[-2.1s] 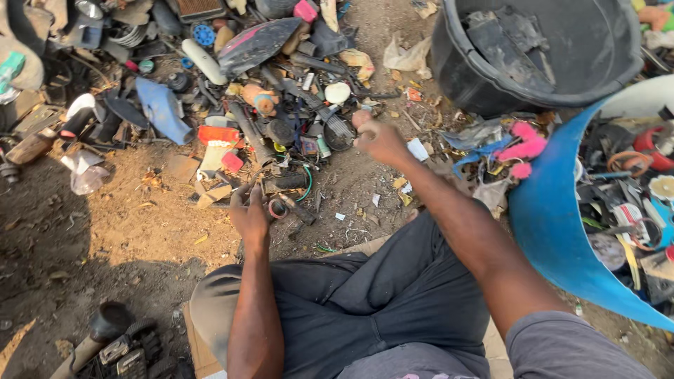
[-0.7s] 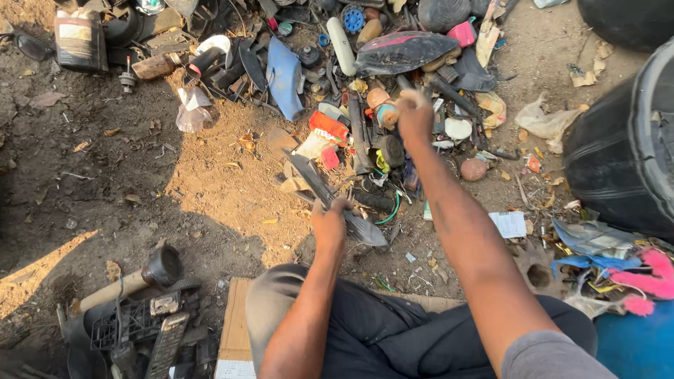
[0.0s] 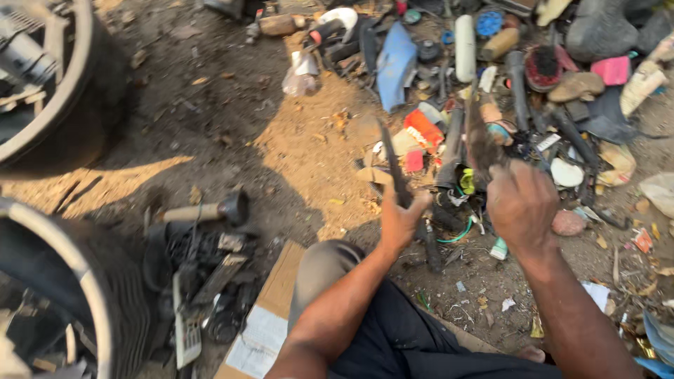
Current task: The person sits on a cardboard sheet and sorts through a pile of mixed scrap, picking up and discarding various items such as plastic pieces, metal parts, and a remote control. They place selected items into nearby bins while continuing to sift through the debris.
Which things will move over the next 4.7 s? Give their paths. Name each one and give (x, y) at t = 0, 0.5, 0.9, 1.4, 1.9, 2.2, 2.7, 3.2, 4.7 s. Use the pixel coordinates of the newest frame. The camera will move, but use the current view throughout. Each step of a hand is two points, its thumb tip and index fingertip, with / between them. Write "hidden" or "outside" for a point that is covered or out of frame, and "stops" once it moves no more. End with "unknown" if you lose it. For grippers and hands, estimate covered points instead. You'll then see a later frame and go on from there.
narrow dark plastic panel: (394, 166) (307, 177) (183, 279) outside hidden hidden hidden hidden hidden
black panel with pink stripe: (480, 142) (379, 171) (9, 288) (76, 306) hidden hidden hidden hidden hidden
short thick black pipe: (444, 218) (444, 218) (444, 218) (444, 218) (444, 218) (444, 218) (447, 202) (486, 241) (478, 266)
thin black tube: hidden hidden hidden hidden hidden hidden (484, 235) (515, 238) (519, 255)
long grey pipe: (452, 145) (452, 145) (452, 145) (452, 145) (452, 145) (452, 145) (452, 145) (452, 145) (486, 265)
left hand: (428, 196)/(410, 182) (347, 180)/(338, 170) (170, 269)/(187, 263) (92, 71)/(131, 79) (410, 186)/(409, 182) (447, 203)/(449, 201) (430, 196)/(433, 188) (411, 211)/(405, 200) (455, 270)/(452, 254)
right hand: (497, 179)/(498, 175) (438, 301)/(436, 289) (475, 264)/(480, 241) (469, 268)/(473, 246) (478, 262)/(491, 237) (453, 259)/(465, 230) (463, 254)/(462, 248) (470, 245)/(474, 240) (480, 262)/(468, 246)

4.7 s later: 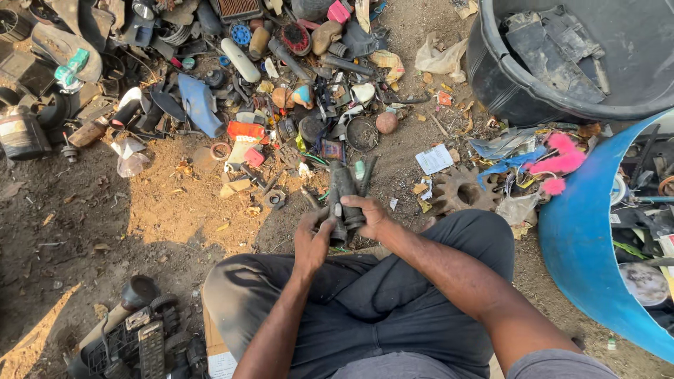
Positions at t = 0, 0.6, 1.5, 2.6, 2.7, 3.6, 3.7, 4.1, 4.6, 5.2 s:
long grey pipe: (337, 200) outside hidden hidden hidden hidden hidden hidden hidden hidden
round black lid: (362, 134) (362, 134) (307, 198) (449, 44) stops
small dark round cap: (311, 127) (311, 127) (319, 128) (517, 48) (536, 41) hidden hidden hidden hidden hidden
dark stick-shaped part: (312, 199) (312, 199) hidden hidden hidden (392, 108) (504, 7) (504, 7) hidden hidden
pink toy phone: (332, 149) (332, 149) hidden hidden hidden hidden hidden (329, 173) (339, 187) (339, 187)
dark blue strap: hidden hidden hidden (345, 152) (345, 152) (345, 152) (345, 152) (331, 183) (333, 197) (335, 211)
left hand: (331, 220)/(327, 211) (280, 181)/(280, 180) (309, 189)/(290, 189) (334, 194)/(309, 179) (335, 191)/(323, 178) (301, 178)/(305, 176) (305, 176)/(314, 175) (325, 183)/(340, 190) (338, 197)/(334, 183) (310, 187)/(313, 185)
right hand: (344, 201)/(335, 197) (383, 134)/(388, 118) (308, 142)/(318, 113) (344, 194)/(349, 177) (342, 197)/(343, 179) (395, 122)/(390, 106) (414, 111)/(412, 101) (337, 211)/(343, 210) (344, 190)/(340, 183) (341, 195)/(339, 188)

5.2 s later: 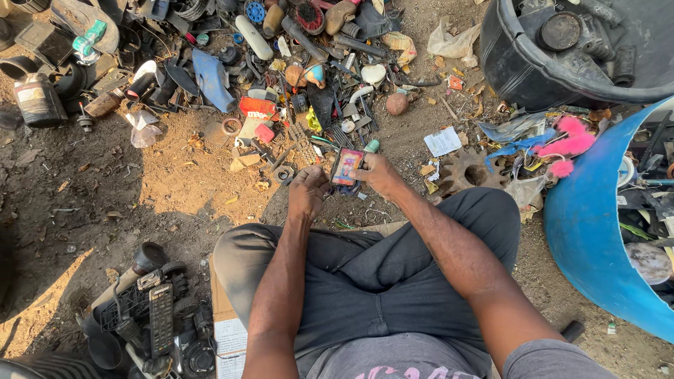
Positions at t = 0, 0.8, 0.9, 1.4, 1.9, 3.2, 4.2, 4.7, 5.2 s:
pink toy phone: (348, 166) (365, 147) (354, 158) hidden hidden hidden hidden hidden hidden
dark blue strap: (342, 189) (332, 178) (328, 178) hidden hidden hidden hidden hidden hidden
curved black hose: hidden hidden hidden hidden (321, 179) (322, 173) (291, 135) (251, 136) (255, 128)
small black gear: hidden hidden hidden hidden hidden (336, 175) (354, 179) stops
left hand: (319, 164)/(322, 164) (317, 180)/(318, 178) (319, 179)/(314, 174) (304, 177)/(297, 180) (330, 193)/(318, 194) (329, 176)/(327, 176) (290, 154)/(284, 151) (254, 149)/(257, 146) (252, 145)/(261, 145)
right hand: (349, 175)/(347, 168) (367, 154)/(367, 145) (360, 163)/(363, 154) (494, 155)/(488, 146) (337, 185)/(339, 184) (331, 185)/(329, 149) (361, 159)/(364, 146) (352, 166)/(358, 161) (331, 126)/(333, 119)

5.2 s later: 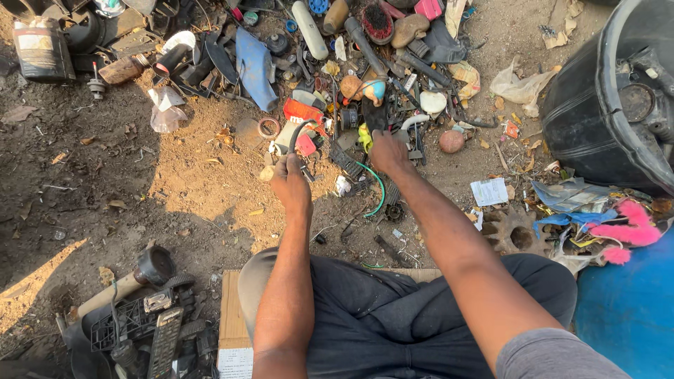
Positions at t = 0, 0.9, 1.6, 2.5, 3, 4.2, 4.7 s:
curved black hose: (297, 135) (377, 190) hidden hidden hidden hidden hidden
flat black rubber piece: (375, 116) outside stops
small doll with blue shirt: (363, 88) (363, 88) (363, 88) (358, 86) (327, 199) (318, 188) (319, 192)
worn pink ball: (451, 141) (451, 141) (451, 141) (451, 141) hidden (407, 189) (422, 255)
left hand: (290, 154)/(299, 155) (368, 204)/(371, 197) (319, 181)/(325, 176) (322, 185)/(306, 180) (333, 187)/(323, 182) (327, 174)/(316, 170) (331, 176)/(309, 168)
right hand: (373, 146)/(376, 139) (465, 219)/(492, 194) (501, 200)/(493, 177) (360, 103)/(369, 80) (425, 139)/(438, 128) (408, 199)/(396, 169) (415, 281)/(410, 228)

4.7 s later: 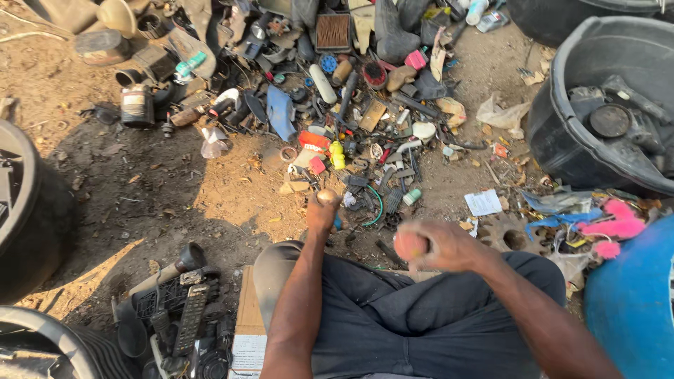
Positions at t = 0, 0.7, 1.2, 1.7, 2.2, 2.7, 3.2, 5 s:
small doll with blue shirt: (331, 207) (321, 210) (365, 229) (429, 183) (509, 161) (522, 173) (665, 81) hidden
left hand: (341, 195)/(324, 190) (331, 190)/(326, 187) (363, 200)/(373, 203) (347, 195)/(357, 201) (342, 203)/(349, 211) (342, 204)/(345, 213) (345, 206)/(351, 213) (332, 197)/(336, 203)
right hand: (410, 274)/(402, 225) (455, 87)/(417, 137) (365, 218)/(375, 192) (434, 191)/(443, 164) (527, 161)/(532, 155) (554, 172)/(561, 159) (422, 194)/(423, 194) unknown

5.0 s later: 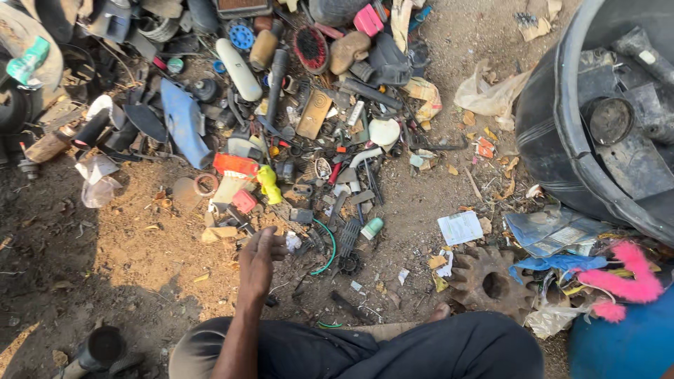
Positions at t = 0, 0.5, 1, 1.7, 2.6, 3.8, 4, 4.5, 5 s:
grey rubber boot: (335, 8) hidden hidden (389, 136) hidden hidden hidden hidden hidden
red hairbrush: (311, 48) (311, 48) (282, 97) (234, 179) stops
dark grey moulded panel: (390, 61) (390, 61) hidden hidden (388, 98) (258, 224) (254, 221) (275, 213) (269, 218)
cream plastic panel: outside outside outside outside outside outside outside (389, 123) (330, 232)
pink plastic box: (368, 20) (368, 20) (342, 59) (298, 128) stops
left hand: (270, 232)/(280, 230) (302, 246)/(306, 248) (311, 241)/(317, 246) (282, 213)/(291, 213) (291, 222)/(300, 226) (252, 235)/(247, 221) (249, 233)/(243, 220) (266, 215)/(268, 203) (284, 218)/(300, 218)

